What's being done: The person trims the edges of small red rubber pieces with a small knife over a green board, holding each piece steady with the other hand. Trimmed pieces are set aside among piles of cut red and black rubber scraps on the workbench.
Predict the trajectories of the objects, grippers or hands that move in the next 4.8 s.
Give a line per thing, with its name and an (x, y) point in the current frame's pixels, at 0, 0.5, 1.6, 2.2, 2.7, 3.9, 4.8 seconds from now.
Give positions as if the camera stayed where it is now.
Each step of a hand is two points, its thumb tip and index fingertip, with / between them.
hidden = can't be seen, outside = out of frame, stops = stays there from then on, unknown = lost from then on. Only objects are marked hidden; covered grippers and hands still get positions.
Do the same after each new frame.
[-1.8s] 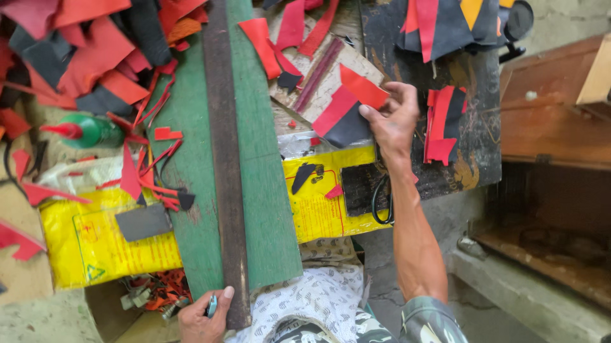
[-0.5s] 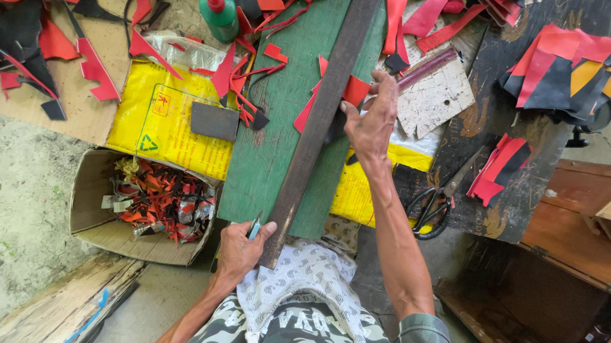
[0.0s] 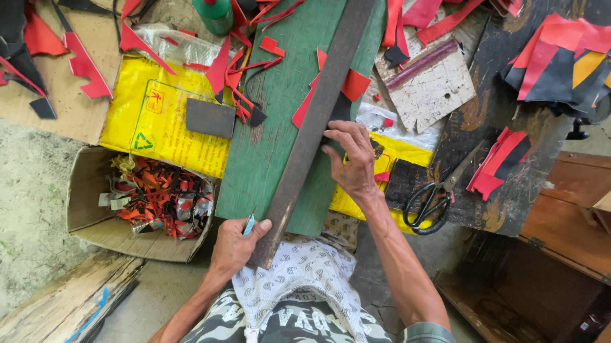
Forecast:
long dark metal straightedge: (319, 110) (312, 114) (306, 115) (316, 106) (317, 113) (317, 108) (318, 105)
small light blue knife: (249, 225) (235, 223) (225, 221) (248, 231) (251, 237) (293, 107) (301, 149)
left hand: (269, 222)/(259, 238) (255, 222)/(253, 235) (244, 217)/(244, 233) (265, 225)/(243, 246) (270, 233)/(255, 250) (294, 116)/(298, 104) (298, 149)/(305, 127)
right hand: (327, 149)/(329, 134) (328, 142)/(325, 132) (316, 159)/(316, 139) (320, 115)/(336, 79) (319, 121)/(336, 76) (305, 146)/(328, 71) (345, 91)/(355, 61)

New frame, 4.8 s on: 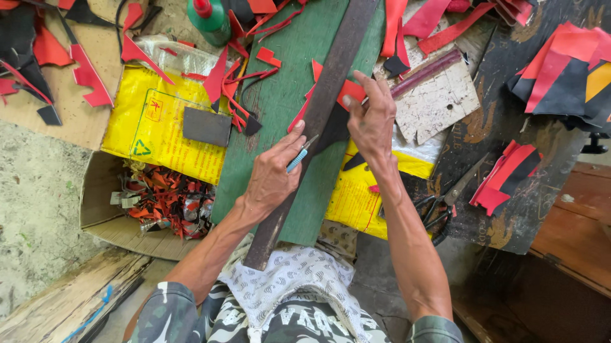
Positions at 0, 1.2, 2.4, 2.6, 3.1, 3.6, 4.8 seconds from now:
small light blue knife: (299, 157) (249, 211) (252, 241) stops
left hand: (296, 157)/(303, 135) (263, 209)/(253, 218) (269, 239)/(267, 242) (268, 236)/(268, 239) stops
right hand: (345, 100)/(356, 71) (327, 100)/(338, 71) (327, 112)/(334, 75) (344, 99)/(348, 71) (356, 91)/(355, 71) (356, 85)/(356, 71) (359, 88)/(365, 66)

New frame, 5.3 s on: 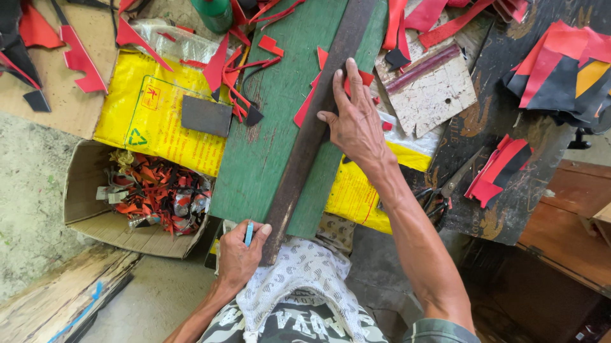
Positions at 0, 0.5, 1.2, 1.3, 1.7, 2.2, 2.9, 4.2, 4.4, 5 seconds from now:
small light blue knife: (249, 232) (215, 217) (317, 73) (318, 71) (318, 70) (318, 73) (308, 105) (317, 71) (318, 71) (317, 76)
left hand: (268, 227)/(264, 231) (235, 211)/(230, 210) (318, 80)/(321, 73) (319, 76)/(322, 73) (320, 72)/(317, 79) (317, 79)/(311, 89) (307, 112)/(302, 118) (317, 74)/(316, 72) (317, 74)/(313, 79) (313, 79)/(310, 84)
right hand: (318, 116)/(339, 70) (309, 139)/(337, 64) stops

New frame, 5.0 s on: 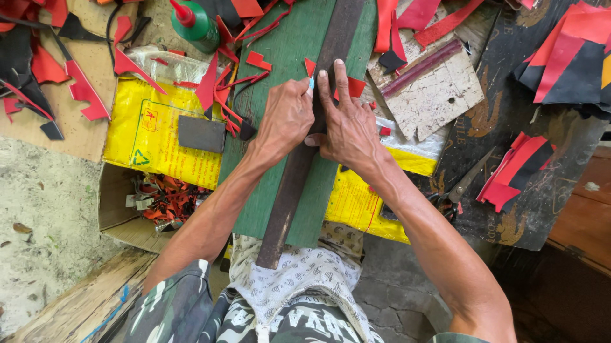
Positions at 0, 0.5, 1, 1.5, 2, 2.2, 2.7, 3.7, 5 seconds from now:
small light blue knife: (311, 85) (304, 108) (292, 153) (289, 132) (310, 80) (311, 82) (312, 83) (295, 136) (143, 127)
red, orange and black rubber piece: (336, 96) (335, 97) (337, 98) (339, 96) (338, 96) (338, 97) (337, 98) (339, 96) (564, 60)
left hand: (307, 88)/(305, 93) (302, 116)/(302, 114) (288, 166)/(289, 154) (286, 141)/(291, 130) (310, 84)/(315, 84) (310, 86)/(311, 89) (310, 89)/(307, 95) (293, 147)/(293, 144) (166, 114)/(166, 127)
right hand: (314, 146)/(323, 72) (314, 147)/(325, 70) (314, 145)/(328, 71) (314, 144)/(326, 71) (312, 144)/(323, 71) (312, 145)/(323, 72) (316, 140)/(323, 72) (316, 136)/(324, 68) (346, 126)/(364, 103)

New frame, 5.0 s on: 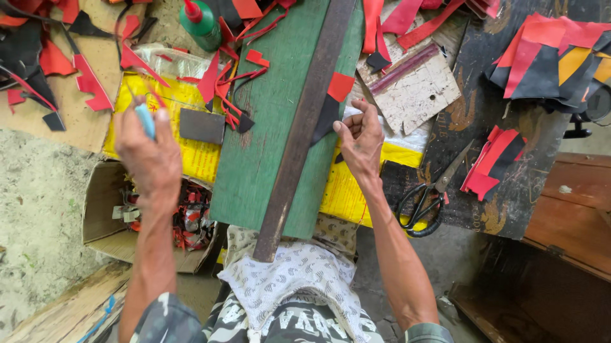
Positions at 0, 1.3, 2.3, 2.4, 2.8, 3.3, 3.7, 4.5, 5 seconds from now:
long dark metal straightedge: (308, 110) (295, 82) (305, 98) (304, 95) (298, 99) (288, 110) (288, 110) (288, 110) (291, 115)
small light blue knife: (145, 119) (209, 210) (233, 202) (234, 202) (232, 203) (195, 166) (200, 159) (205, 190) (236, 223)
black rubber piece with red L-shaped border: hidden hidden outside outside (343, 92) (328, 117) (327, 119) (325, 118) (328, 126)
left hand: (168, 107)/(167, 121) (230, 215)/(223, 220) (254, 208)/(242, 220) (254, 208)/(242, 219) (252, 207)/(240, 220) (194, 156)/(206, 166) (201, 150)/(206, 162) (221, 187)/(208, 183) (256, 232)/(232, 215)
right hand: (337, 124)/(354, 103) (564, 81)/(584, 70) outside outside (347, 119)/(355, 124) (331, 154)/(342, 140) (332, 155)/(340, 142) (328, 160)/(341, 143) (332, 164)/(340, 149)

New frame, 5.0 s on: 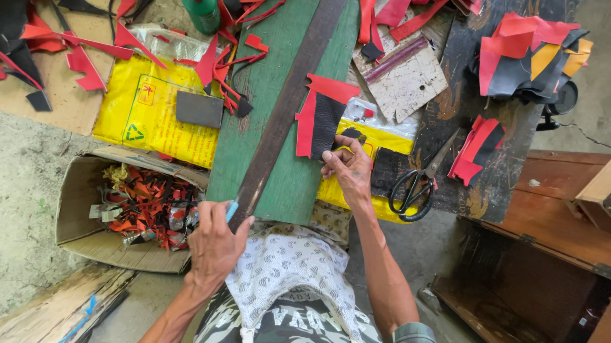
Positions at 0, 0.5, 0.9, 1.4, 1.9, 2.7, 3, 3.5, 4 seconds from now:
long dark metal straightedge: (289, 100) (265, 98) (287, 83) (294, 73) stops
small light blue knife: (231, 212) (176, 202) (200, 193) (199, 188) stops
black rubber piece with red L-shaped border: (322, 116) (324, 119) (369, 101) (405, 95) stops
left hand: (251, 221)/(227, 204) (203, 208)/(198, 213) (218, 195)/(218, 204) (216, 189)/(214, 198) stops
right hand: (326, 153)/(334, 139) (328, 157)/(337, 142) (366, 146)/(378, 130) (393, 124)/(404, 116) (391, 126)/(398, 121) (387, 125)/(397, 122) (387, 125)/(396, 123) (389, 127)/(397, 125) (388, 121)/(399, 124)

